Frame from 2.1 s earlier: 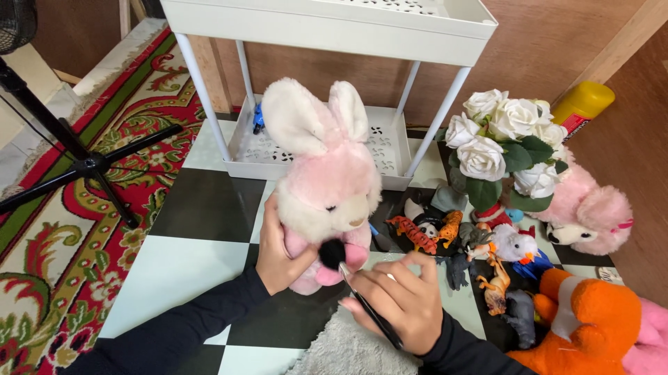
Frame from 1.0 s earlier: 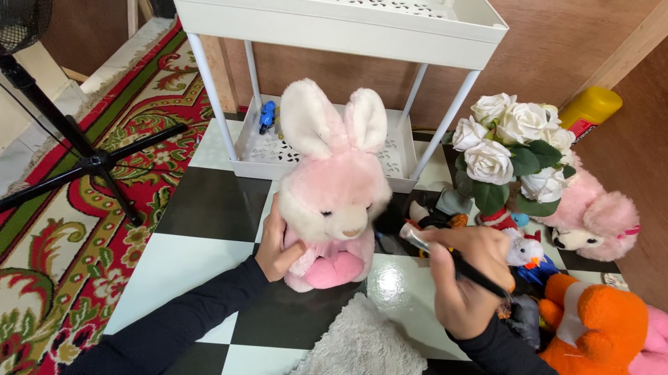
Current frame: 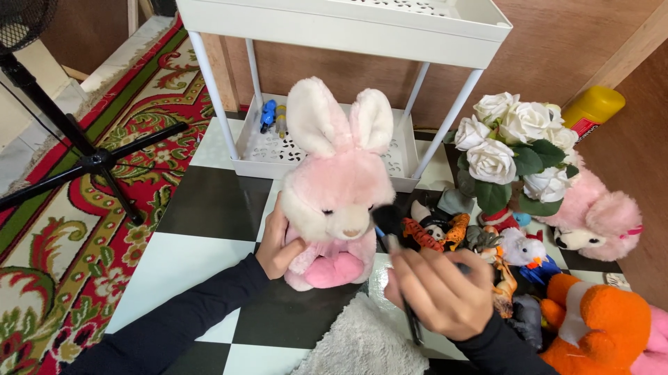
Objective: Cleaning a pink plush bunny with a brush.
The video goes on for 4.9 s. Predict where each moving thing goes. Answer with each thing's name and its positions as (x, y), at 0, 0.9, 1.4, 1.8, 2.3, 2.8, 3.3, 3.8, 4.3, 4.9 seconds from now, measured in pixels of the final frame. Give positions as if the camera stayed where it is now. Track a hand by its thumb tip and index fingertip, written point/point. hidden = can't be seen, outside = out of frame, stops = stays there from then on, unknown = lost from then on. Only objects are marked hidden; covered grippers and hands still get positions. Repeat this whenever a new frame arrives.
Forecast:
black makeup brush: (401, 271) (395, 278) (412, 276) (394, 278) (351, 291) (374, 283) (395, 272) (465, 248) (425, 260) (408, 270)
right hand: (395, 266)/(397, 252) (394, 284)/(390, 260) (406, 282)/(406, 263) (388, 273)/(393, 267) (349, 291)/(352, 283) (371, 280)/(374, 276) (392, 268)/(398, 266) (457, 250)/(469, 229) (420, 261)/(428, 245) (399, 258)/(400, 259)

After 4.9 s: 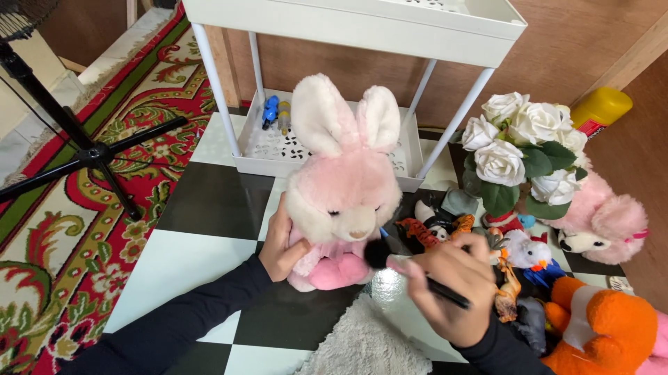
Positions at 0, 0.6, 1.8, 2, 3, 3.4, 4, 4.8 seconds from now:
black makeup brush: (417, 277) (425, 268) (321, 324) (315, 342) (343, 331) (340, 322) (327, 334) (366, 337)
left hand: (309, 242)/(305, 184) (307, 244)/(306, 186) (305, 231)/(304, 186) (293, 228)/(289, 198) (295, 265)/(309, 246) (296, 265)/(308, 248) (298, 268)/(313, 248) (321, 283)/(315, 259)
right hand: (408, 264)/(409, 265) (419, 270)/(425, 252) (299, 340)/(316, 313) (291, 354)/(310, 319) (335, 325)/(340, 308) (332, 314)/(334, 302) (323, 334)/(318, 316) (356, 335)/(359, 321)

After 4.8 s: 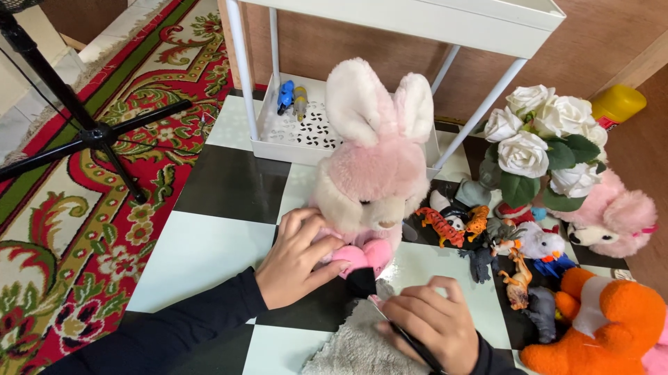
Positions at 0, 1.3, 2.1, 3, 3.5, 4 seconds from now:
pink plush bunny: (372, 178) (372, 179) (366, 177) (364, 178) (371, 177) (385, 183)
black makeup brush: (392, 321) (392, 322) (441, 288) (448, 274) (448, 276) (484, 255)
left hand: (344, 268)/(337, 245) (340, 273)/(340, 251) (335, 272)/(334, 249) (338, 276)/(334, 246) (340, 274)/(325, 232) (387, 221)/(365, 133)
right hand: (381, 319)/(386, 305) (381, 318)/(383, 308) (435, 285)/(439, 276) (439, 269)/(441, 262) (445, 273)/(440, 269) (488, 247)/(477, 248)

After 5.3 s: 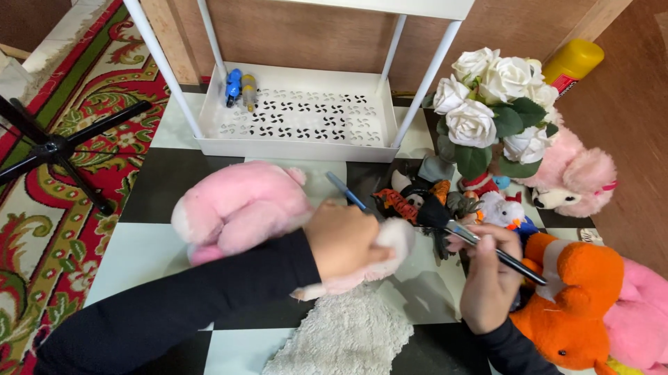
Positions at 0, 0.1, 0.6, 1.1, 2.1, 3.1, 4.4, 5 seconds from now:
black makeup brush: (481, 245) (494, 248) (437, 258) (427, 243) (435, 263) (414, 295) (448, 241) (442, 247)
left hand: (393, 254)/(360, 245) (381, 237)/(360, 237) (371, 223)/(357, 225) (373, 221)/(355, 228) (372, 218)/(350, 227) (369, 217)/(354, 226) (363, 240)/(362, 225) (363, 241)/(364, 224)
right hand: (485, 240)/(475, 230) (500, 244)/(491, 235) (420, 244)/(425, 242) (415, 242)/(418, 228) (424, 250)/(429, 241) (394, 284)/(403, 273) (425, 243)/(428, 235) (425, 249)/(430, 243)

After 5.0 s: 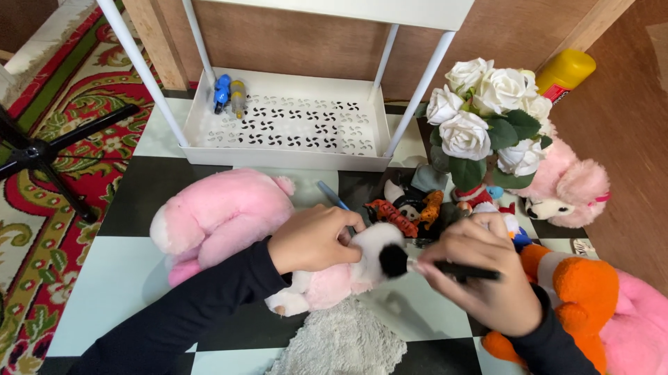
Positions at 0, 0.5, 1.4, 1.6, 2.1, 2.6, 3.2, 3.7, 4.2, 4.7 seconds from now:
black makeup brush: (438, 267) (450, 258) (433, 274) (439, 254) (427, 275) (458, 273) (435, 277) (410, 312) (423, 289) (411, 303)
left hand: (357, 257)/(358, 239) (357, 258)/(358, 237) (359, 260)/(361, 239) (360, 260)/(362, 240) (357, 258)/(361, 240) (356, 254)/(357, 235) (357, 257)/(358, 235) (353, 271)/(363, 244) stops
right hand: (421, 268)/(426, 262) (422, 257)/(431, 246) (407, 278)/(415, 260) (418, 249)/(436, 237) (410, 272)/(422, 262) (433, 251)/(449, 255) (419, 260)/(433, 252) (400, 319)/(412, 299) (410, 286)/(414, 279) (408, 316)/(398, 295)

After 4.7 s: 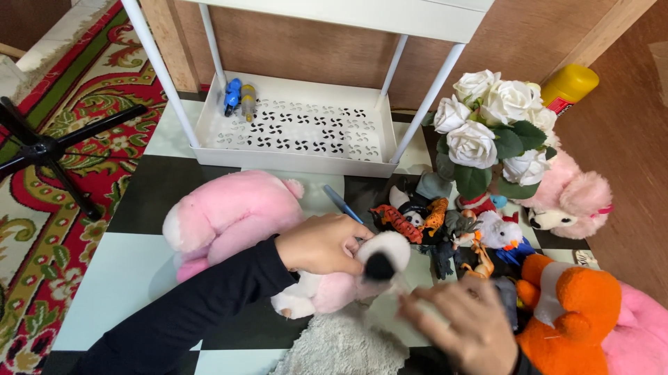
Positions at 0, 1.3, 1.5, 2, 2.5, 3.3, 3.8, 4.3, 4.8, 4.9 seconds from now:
black makeup brush: (417, 307) (440, 289) (417, 311) (452, 293) (439, 299) (465, 310) (431, 321) (490, 314) (490, 295) (484, 293)
left hand: (360, 272)/(373, 246) (357, 273)/(374, 248) (356, 274)/(374, 249) (359, 275)/(373, 248) (360, 275)/(378, 248) (364, 286)/(380, 258) (363, 277)/(377, 254) (362, 274)/(376, 249) (360, 267)/(374, 241) (365, 262)/(377, 230)
right hand: (414, 320)/(405, 298) (432, 285)/(434, 272) (414, 315)/(415, 292) (443, 280)/(452, 273) (435, 295)/(438, 281) (439, 301)/(458, 290) (423, 306)/(428, 305) (480, 292)/(486, 293) (475, 284)/(481, 283) (468, 284)/(474, 282)

